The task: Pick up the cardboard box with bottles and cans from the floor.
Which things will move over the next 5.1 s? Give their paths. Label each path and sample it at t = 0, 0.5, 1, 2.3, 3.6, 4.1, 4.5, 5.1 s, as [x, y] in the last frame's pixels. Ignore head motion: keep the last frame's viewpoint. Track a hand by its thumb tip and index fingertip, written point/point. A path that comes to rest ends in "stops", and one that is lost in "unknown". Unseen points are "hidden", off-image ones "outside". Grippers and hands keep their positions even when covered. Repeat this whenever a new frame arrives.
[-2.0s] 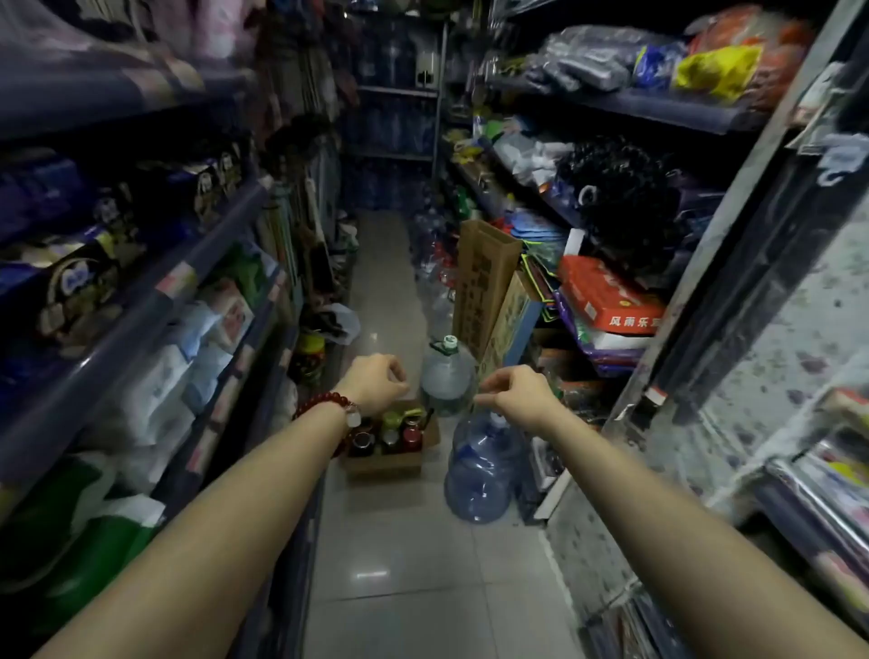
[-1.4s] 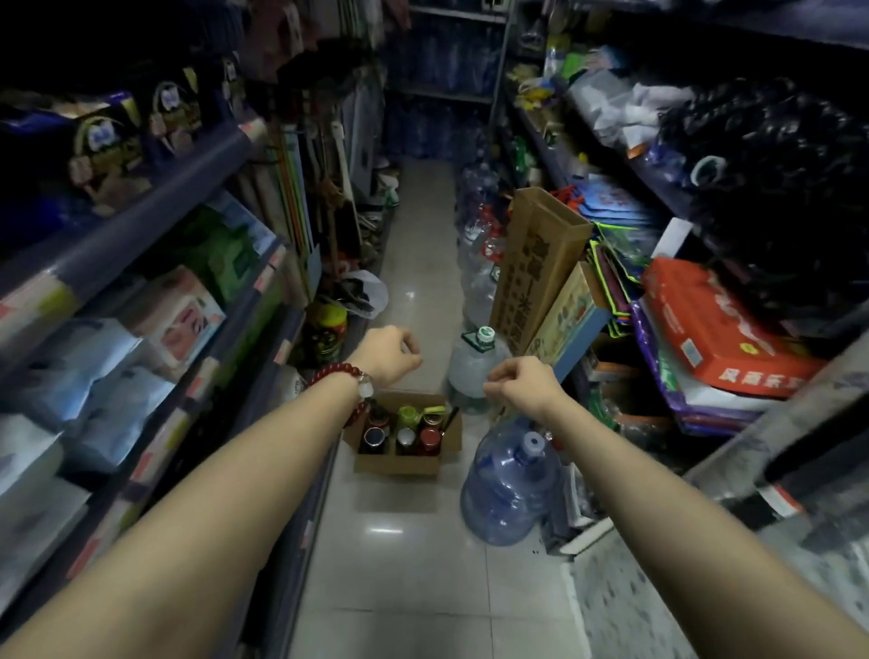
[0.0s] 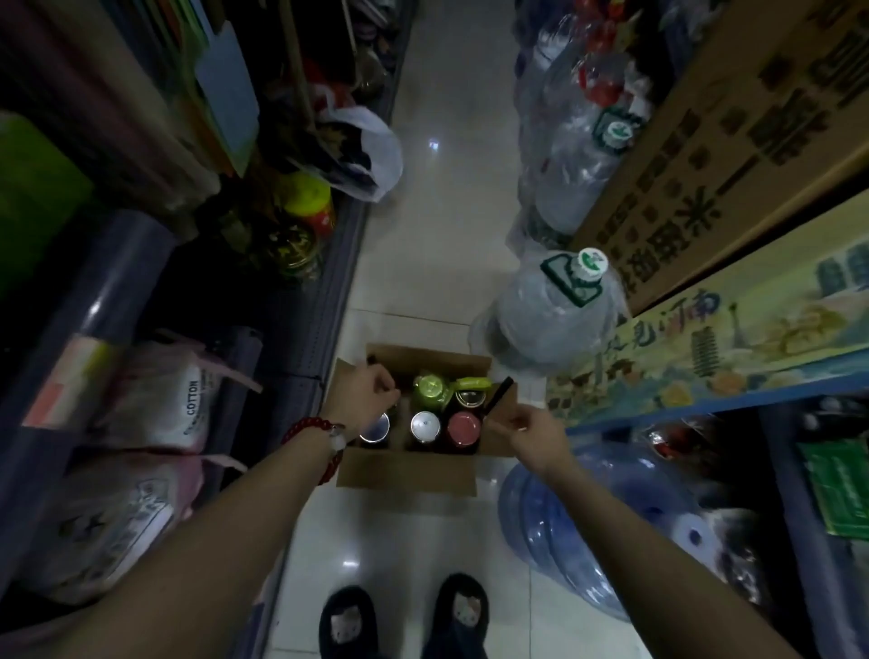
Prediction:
open cardboard box: [418, 428] [418, 428] [417, 424] [436, 427] outside outside hidden hidden
clear leaf-print bottle with black and orange lid: [381, 392] [381, 392] [381, 392] [392, 372] outside hidden hidden hidden
lime green sport bottle: [430, 393] [430, 393] [430, 393] [465, 371] outside hidden hidden hidden
dark navy thermos: [375, 429] [375, 429] [375, 429] [376, 422] outside hidden hidden hidden
clear glass bottle with silver lid: [425, 429] [425, 429] [425, 429] [451, 421] outside hidden hidden hidden
gold thermos: [470, 397] [470, 397] [470, 397] [517, 386] outside hidden hidden hidden
red thermos: [463, 431] [463, 431] [463, 431] [499, 429] outside hidden hidden hidden
left hand: [396, 392]/[391, 390] [364, 400]/[338, 373] [362, 393]/[341, 373] [346, 372]/[352, 362] outside/[866, 329] unknown
right hand: [484, 423]/[496, 424] [491, 409]/[520, 398] [491, 404]/[517, 396] [540, 406]/[563, 379] outside unknown

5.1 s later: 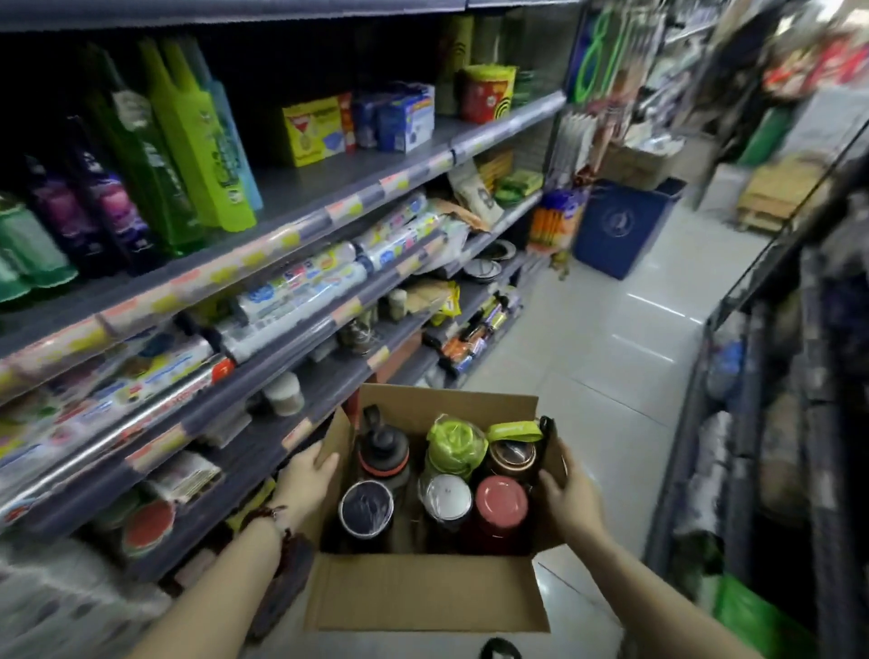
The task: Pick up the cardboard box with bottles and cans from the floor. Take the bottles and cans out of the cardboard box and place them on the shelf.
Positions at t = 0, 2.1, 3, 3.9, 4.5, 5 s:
open cardboard box: [434, 511] [446, 405] outside outside stops
clear leaf-print bottle with black and orange lid: [384, 459] [403, 438] outside outside outside outside
lime green sport bottle: [455, 448] [396, 397] outside outside outside outside
dark navy thermos: [365, 514] [442, 455] outside outside stops
clear glass bottle with silver lid: [447, 504] [433, 410] outside outside stops
gold thermos: [512, 458] [407, 361] [309, 642] outside outside outside
red thermos: [500, 510] [439, 379] [359, 613] outside stops
left hand: [335, 455]/[337, 449] [397, 478]/[383, 493] outside outside outside outside
right hand: [542, 477]/[555, 439] [424, 348]/[397, 334] [309, 598]/[268, 612] outside outside outside

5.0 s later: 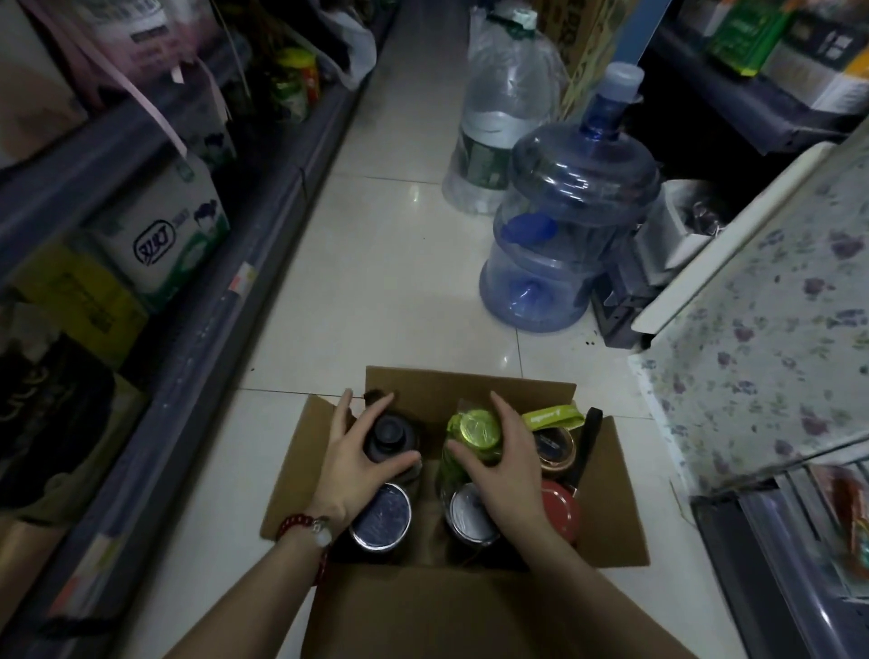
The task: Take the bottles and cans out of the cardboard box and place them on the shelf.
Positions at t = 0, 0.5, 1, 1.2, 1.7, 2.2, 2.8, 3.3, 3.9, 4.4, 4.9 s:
clear leaf-print bottle with black and orange lid: [391, 443] [396, 443] [436, 346] outside hidden hidden hidden hidden hidden hidden hidden
lime green sport bottle: [472, 439] [466, 441] [541, 357] [718, 143] hidden hidden hidden hidden hidden hidden hidden
left hand: [416, 458]/[395, 395] [418, 443]/[408, 412] [475, 294]/[458, 249] outside unknown
right hand: [447, 444]/[487, 390] [441, 456]/[476, 406] [523, 323]/[586, 266] outside unknown

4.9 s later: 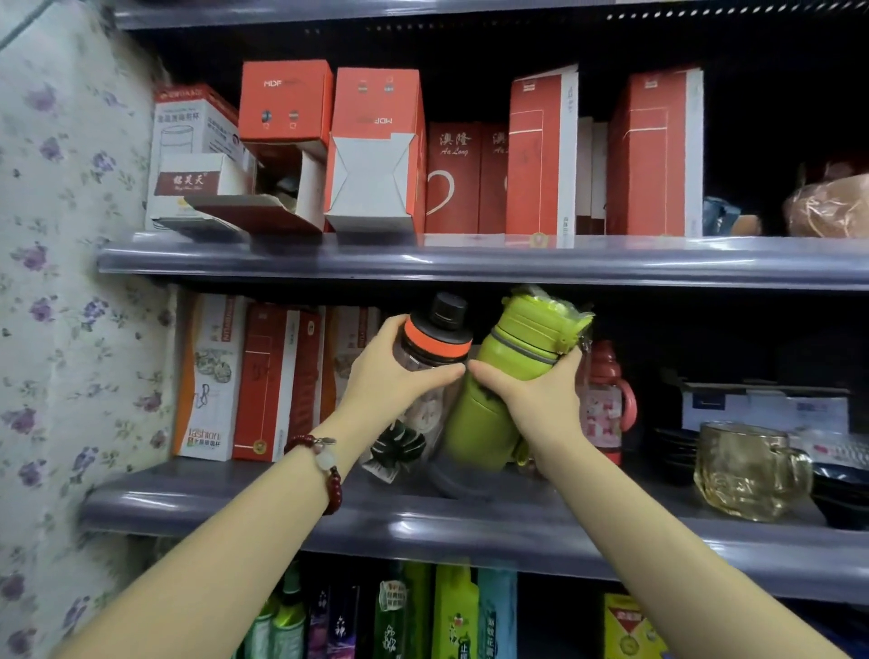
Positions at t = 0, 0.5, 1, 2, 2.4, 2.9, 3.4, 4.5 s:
clear leaf-print bottle with black and orange lid: [417, 391] [375, 402] [377, 400] [375, 392] stops
lime green sport bottle: [502, 391] [450, 402] [448, 397] [435, 371] stops
left hand: [463, 370]/[429, 321] [402, 325]/[367, 318] [388, 318]/[351, 323] outside unknown
right hand: [467, 364]/[547, 335] [413, 373]/[468, 322] [412, 370]/[474, 325] outside outside unknown

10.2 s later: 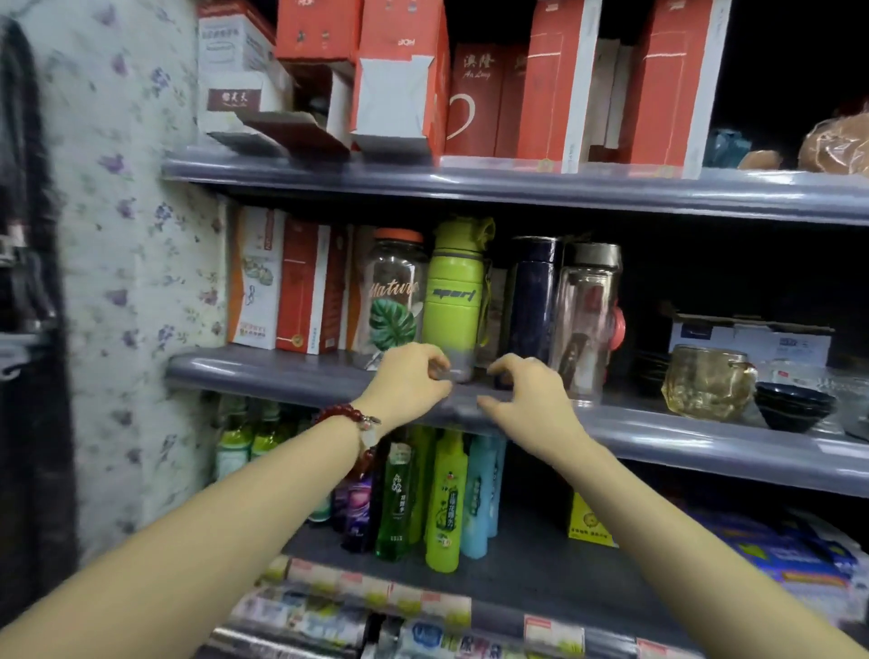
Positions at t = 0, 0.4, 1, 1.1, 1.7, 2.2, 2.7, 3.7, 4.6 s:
red thermos: hidden hidden outside outside outside outside outside outside [107, 596]
left hand: [449, 383]/[450, 370] [212, 528]/[222, 516] outside outside outside outside outside outside [19, 495]/outside
right hand: [477, 396]/[487, 367] [244, 541]/[254, 528] outside outside outside outside outside outside [41, 539]/[96, 479]

